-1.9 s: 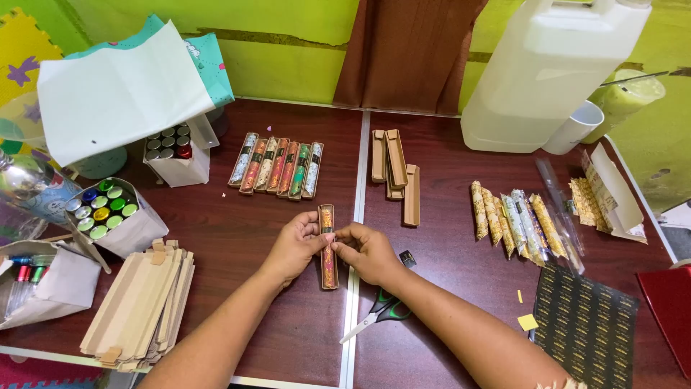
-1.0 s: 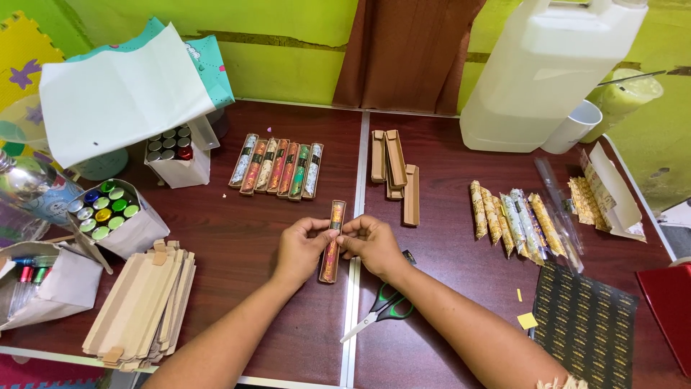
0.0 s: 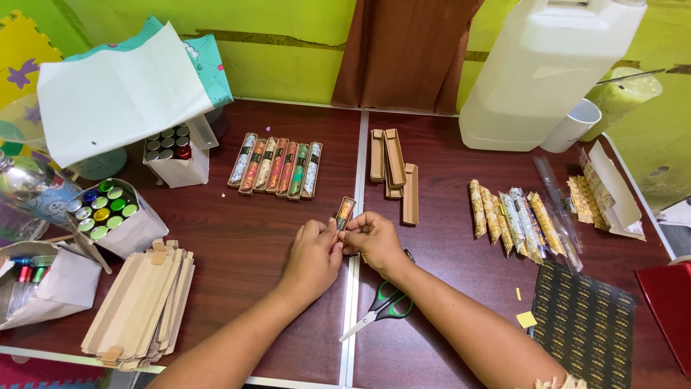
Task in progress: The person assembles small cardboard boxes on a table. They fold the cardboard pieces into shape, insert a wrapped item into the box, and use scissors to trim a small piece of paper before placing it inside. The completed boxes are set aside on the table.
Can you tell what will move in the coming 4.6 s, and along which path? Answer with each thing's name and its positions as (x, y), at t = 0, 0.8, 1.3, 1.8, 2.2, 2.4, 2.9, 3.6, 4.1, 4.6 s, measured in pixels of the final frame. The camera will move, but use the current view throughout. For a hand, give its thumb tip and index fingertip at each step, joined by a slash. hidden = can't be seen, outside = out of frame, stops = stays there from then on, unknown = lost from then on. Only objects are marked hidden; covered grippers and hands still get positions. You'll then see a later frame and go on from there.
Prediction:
cardboard box with orange wrapped item: (340, 224) (336, 228) (339, 214) (345, 167) (340, 150) (338, 150) (340, 149) (345, 145) (345, 146) (336, 160)
left hand: (339, 246)/(335, 222) (328, 247)/(324, 225) (329, 234)/(325, 214) (336, 180)/(337, 181) (332, 169)/(328, 165) (332, 171)/(327, 169) (328, 168)/(325, 166) (327, 160)/(328, 164) (328, 157)/(325, 161) (335, 174)/(322, 162)
right hand: (341, 234)/(348, 228) (348, 226)/(348, 221) (357, 223)/(350, 222) (355, 227)/(350, 227) stops

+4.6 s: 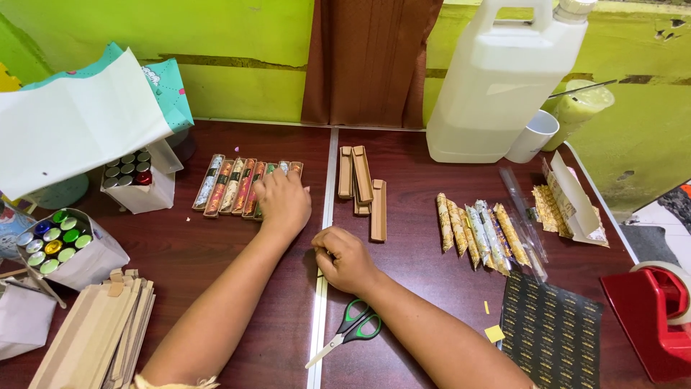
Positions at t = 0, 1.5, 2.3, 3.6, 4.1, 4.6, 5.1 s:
left hand: (306, 191)/(291, 180) (292, 201)/(299, 193) (295, 202)/(297, 190) (283, 195)/(280, 180) stops

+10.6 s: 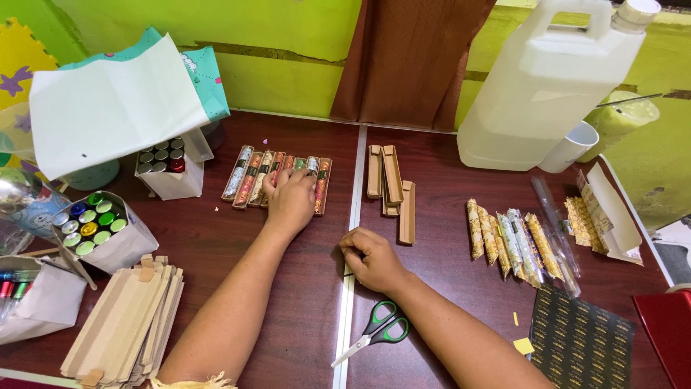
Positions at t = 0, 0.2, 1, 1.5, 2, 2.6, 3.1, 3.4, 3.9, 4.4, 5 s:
empty brown cardboard box: (407, 213) (407, 213) (407, 213) (407, 213) (407, 213) (406, 211) (427, 191) (369, 203) (328, 243) (336, 247) (341, 246)
left hand: (312, 188)/(315, 182) (312, 186)/(314, 177) (361, 242)/(363, 218) (354, 262)/(353, 253) (355, 269)/(356, 261) (354, 271)/(357, 261) (348, 265)/(349, 256) (344, 255)/(343, 222) (304, 229)/(307, 211) (319, 236)/(327, 222) (331, 248)/(339, 229)
right hand: (346, 248)/(340, 249) (346, 249)/(341, 250) (440, 188)/(447, 181) (667, 257)/outside (533, 173)/(550, 152) (395, 223)/(412, 193) (421, 212)/(433, 191) (372, 228)/(377, 207) (344, 261)/(335, 241) (347, 266)/(331, 231) (349, 261)/(339, 237)

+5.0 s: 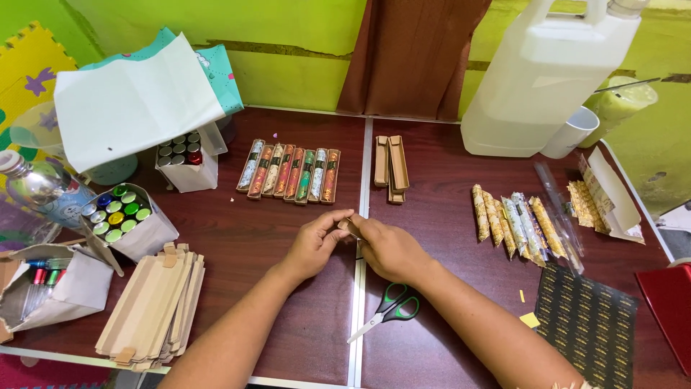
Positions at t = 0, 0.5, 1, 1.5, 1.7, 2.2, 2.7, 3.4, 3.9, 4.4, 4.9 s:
empty brown cardboard box: (354, 230) (369, 200) (368, 197) (372, 196) (373, 195) (368, 197) (361, 202) (354, 206) (357, 209) (364, 218) (362, 209)
left hand: (345, 231)/(351, 213) (342, 224)/(340, 210) (346, 234)/(346, 225) (345, 233)/(347, 224) (347, 235)/(348, 225) (346, 228)/(340, 218) (331, 220)/(325, 204) (329, 219)/(324, 201) (336, 223)/(331, 209) (344, 228)/(346, 219) (335, 222)/(332, 206)
right hand: (362, 244)/(352, 221) (349, 252)/(352, 219) (345, 259)/(346, 236) (345, 258)/(345, 234) (345, 259)/(346, 236) (350, 243)/(352, 216) (406, 212)/(402, 180) (392, 205)/(389, 186) (396, 207)/(390, 195) (398, 208)/(393, 199) (389, 208)/(387, 191)

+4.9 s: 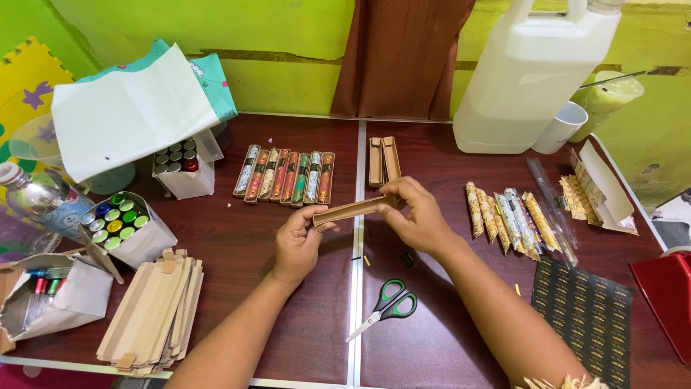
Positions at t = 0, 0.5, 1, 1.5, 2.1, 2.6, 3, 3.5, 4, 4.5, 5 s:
empty brown cardboard box: (355, 209) (352, 210) (351, 214) (346, 219) (344, 221) (345, 222) (342, 224) (341, 224) (340, 226) (357, 215) (361, 225)
left hand: (329, 223)/(326, 207) (332, 224)/(326, 206) (326, 224)/(322, 200) (317, 224)/(323, 200) (315, 224)/(320, 205) (317, 223)/(324, 204) (314, 225)/(324, 212) (314, 226)/(323, 212) (311, 227)/(320, 215) (327, 238)/(328, 205) (353, 240)/(351, 221)
right hand: (382, 207)/(379, 191) (373, 212)/(369, 197) (366, 220)/(362, 208) (366, 223)/(355, 216) (364, 225)/(349, 218) (364, 225)/(350, 218) (363, 227)/(350, 220) (361, 228)/(350, 222) (359, 231)/(348, 223) (370, 219)/(367, 207) (362, 229)/(357, 217)

